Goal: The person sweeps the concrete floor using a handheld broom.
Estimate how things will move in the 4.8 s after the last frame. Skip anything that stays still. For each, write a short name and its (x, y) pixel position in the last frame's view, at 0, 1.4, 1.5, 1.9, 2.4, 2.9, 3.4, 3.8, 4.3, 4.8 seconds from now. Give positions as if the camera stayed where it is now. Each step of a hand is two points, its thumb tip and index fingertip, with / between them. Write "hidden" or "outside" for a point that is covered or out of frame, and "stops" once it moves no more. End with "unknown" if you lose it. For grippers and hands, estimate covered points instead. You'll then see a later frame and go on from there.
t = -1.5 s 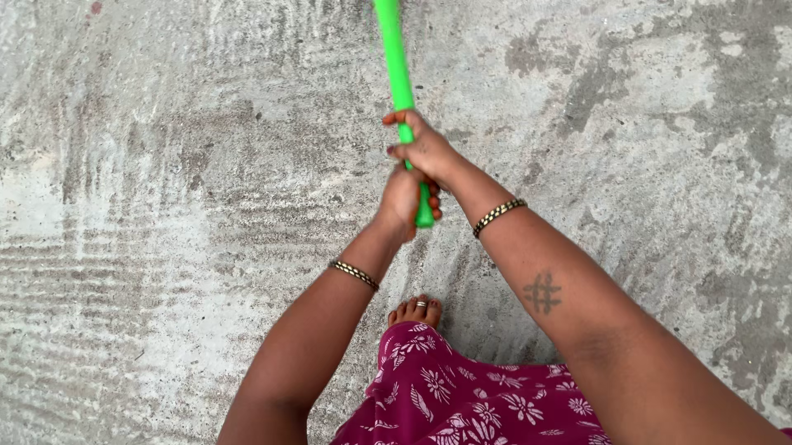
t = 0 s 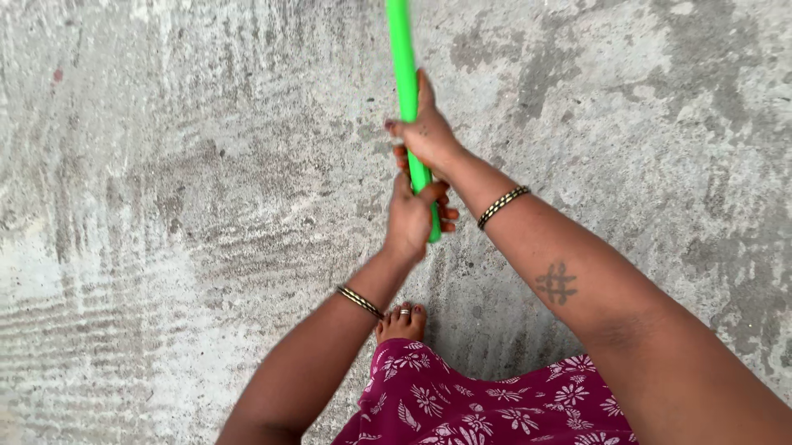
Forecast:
grass broom with green handle: (401, 43) (698, 53) (661, 47) outside outside outside (635, 16) outside outside outside
left hand: (441, 188)/(429, 181) (612, 190)/(606, 181) (599, 195)/(593, 191) (609, 171)/(601, 159) (593, 159)/(559, 141) (587, 174)/(552, 163) (577, 148)/(574, 146) (581, 120)/(581, 95) (586, 123)/(581, 103) (660, 146)/(637, 114)
right hand: (392, 131)/(425, 75) (595, 117)/(632, 101) (565, 128)/(627, 94) (596, 90)/(623, 70) (553, 82)/(585, 55) (540, 96)/(579, 54) (547, 92)/(589, 64) (578, 50)/(602, 38) (555, 47)/(585, 21) (600, 69)/(611, 48)

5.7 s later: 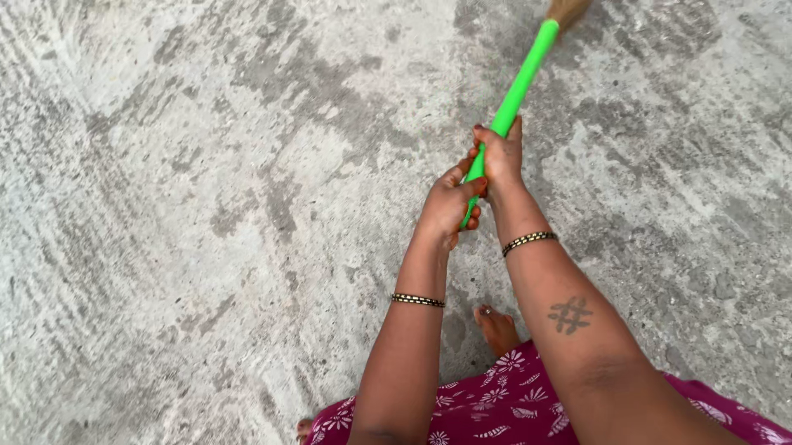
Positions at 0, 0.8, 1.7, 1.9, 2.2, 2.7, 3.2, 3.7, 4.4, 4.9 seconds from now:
grass broom with green handle: (533, 59) (539, 107) (452, 79) (516, 79) (465, 96) (438, 94) (396, 89) (361, 99) (325, 107) (271, 141)
left hand: (482, 180)/(472, 154) (495, 193)/(491, 174) (488, 199)/(465, 174) (478, 191)/(467, 167) (460, 204)/(448, 183) (415, 181)/(413, 163) (412, 179)/(401, 170) (404, 195)/(402, 187) (375, 218)/(363, 202) (333, 239)/(323, 227)
right hand: (477, 128)/(497, 117) (490, 158)/(517, 144) (454, 165)/(474, 136) (473, 143)/(506, 116) (439, 172)/(463, 145) (419, 135)/(452, 109) (395, 130)/(405, 114) (375, 149)/(389, 122) (348, 187)/(367, 144) (303, 213)/(316, 171)

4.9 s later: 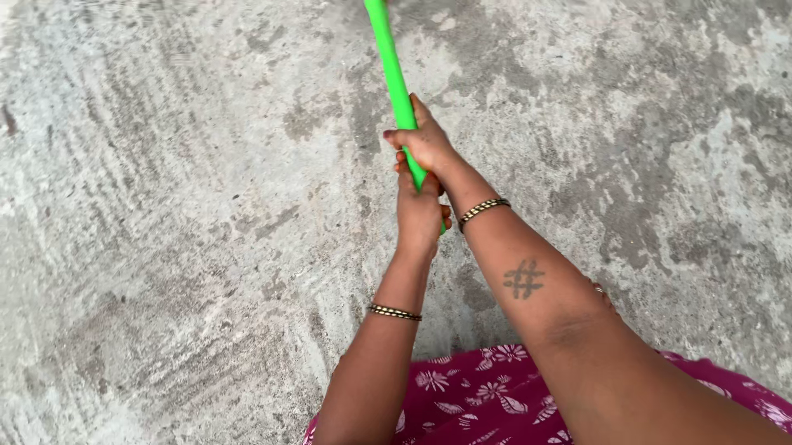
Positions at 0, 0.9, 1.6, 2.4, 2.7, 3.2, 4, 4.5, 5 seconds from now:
grass broom with green handle: (386, 44) (453, 56) (442, 39) (463, 31) (442, 73) (367, 52) (407, 64) (517, 67) (383, 84)
left hand: (435, 178)/(419, 162) (427, 196)/(424, 179) (426, 171)/(422, 153) (425, 178)/(424, 163) (423, 200)/(424, 189) (413, 189)/(393, 169) (451, 198)/(438, 186) (452, 200)/(441, 178) (431, 216)/(418, 205)
right hand: (392, 141)/(414, 96) (415, 149)/(448, 111) (409, 128)/(446, 88) (416, 135)/(456, 97) (413, 157)/(451, 125) (379, 153)/(402, 102) (419, 168)/(438, 118) (458, 155)/(500, 134) (402, 184)/(417, 133)

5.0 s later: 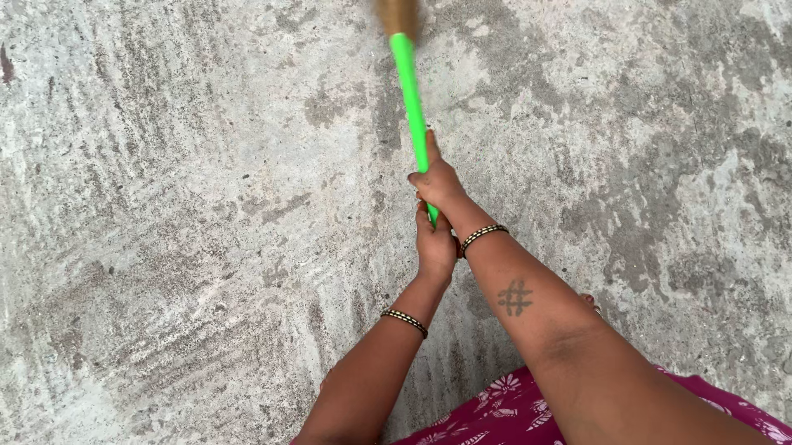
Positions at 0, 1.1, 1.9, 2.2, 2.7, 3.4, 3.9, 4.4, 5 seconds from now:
grass broom with green handle: (407, 74) (358, 64) (366, 64) (229, 124) (282, 104) (209, 217) (260, 101) (194, 147) (237, 167)
left hand: (441, 214)/(427, 201) (422, 192)/(416, 181) (413, 187)/(410, 181) (405, 216)/(406, 203) (387, 207)/(387, 196) (382, 232)/(390, 225) (374, 200)/(363, 188) (332, 198)/(332, 186) (384, 215)/(383, 202)
right hand: (414, 179)/(434, 129) (386, 162)/(391, 108) (382, 171)/(371, 134) (346, 220)/(308, 201) (358, 196)/(329, 174) (298, 249)/(330, 233) (329, 199)/(308, 176) (294, 209)/(273, 205) (344, 226)/(318, 219)

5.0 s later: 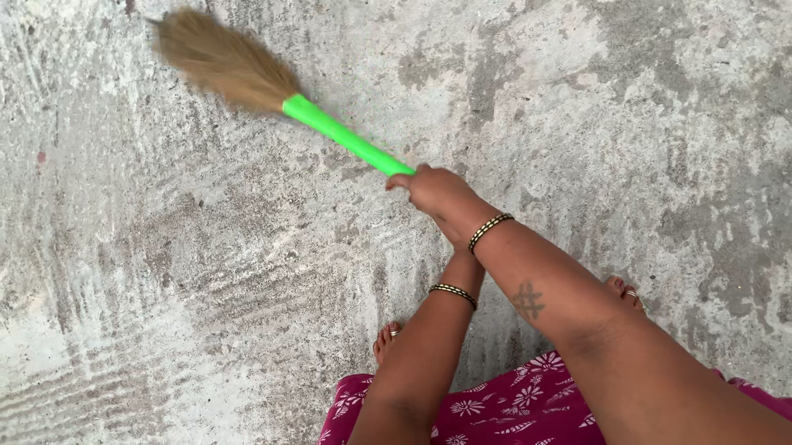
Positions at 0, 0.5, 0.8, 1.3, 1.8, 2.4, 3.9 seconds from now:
grass broom with green handle: (322, 121) (497, 29) (608, 66) (471, 38) (542, 55) (657, 32) (769, 79)
left hand: (457, 190)/(456, 176) (505, 175)/(492, 157) (503, 207)/(502, 177) (494, 200)/(476, 179) (489, 208)/(484, 182) (597, 160)/(595, 162) (655, 163)/(647, 161)
right hand: (417, 195)/(392, 183) (482, 143)/(481, 114) (504, 167)/(521, 147) (466, 172)/(463, 147) (477, 170)/(486, 149) (583, 107)/(638, 74) (659, 124)/(725, 117)

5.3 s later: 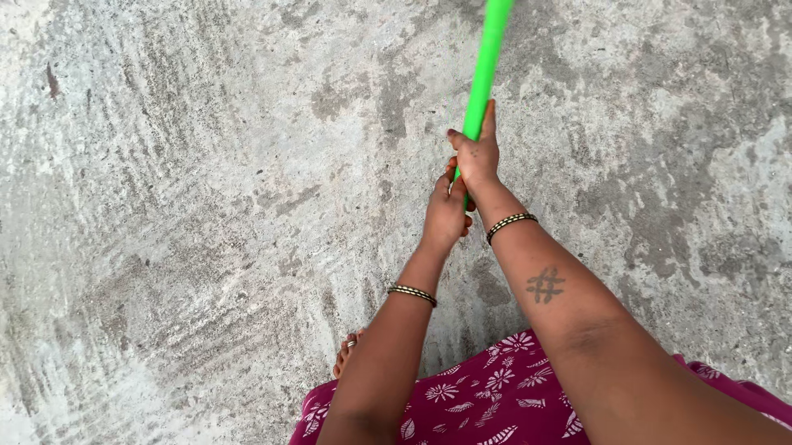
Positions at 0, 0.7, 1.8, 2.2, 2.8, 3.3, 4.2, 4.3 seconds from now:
grass broom with green handle: (491, 35) (414, 50) (488, 65) (479, 52) (511, 37) (620, 84) (670, 78) (682, 56)
left hand: (457, 176)/(454, 169) (431, 188)/(424, 174) (449, 192)/(449, 185) (456, 188)/(450, 173) (496, 175)/(491, 163) (544, 199)/(547, 199) (580, 199)/(578, 197) (587, 190)/(584, 186)
right hand: (448, 140)/(488, 100) (404, 150)/(433, 95) (449, 155)/(492, 127) (440, 143)/(479, 102) (479, 136)/(518, 95) (549, 167)/(602, 147) (578, 159)/(626, 148) (588, 148)/(647, 137)

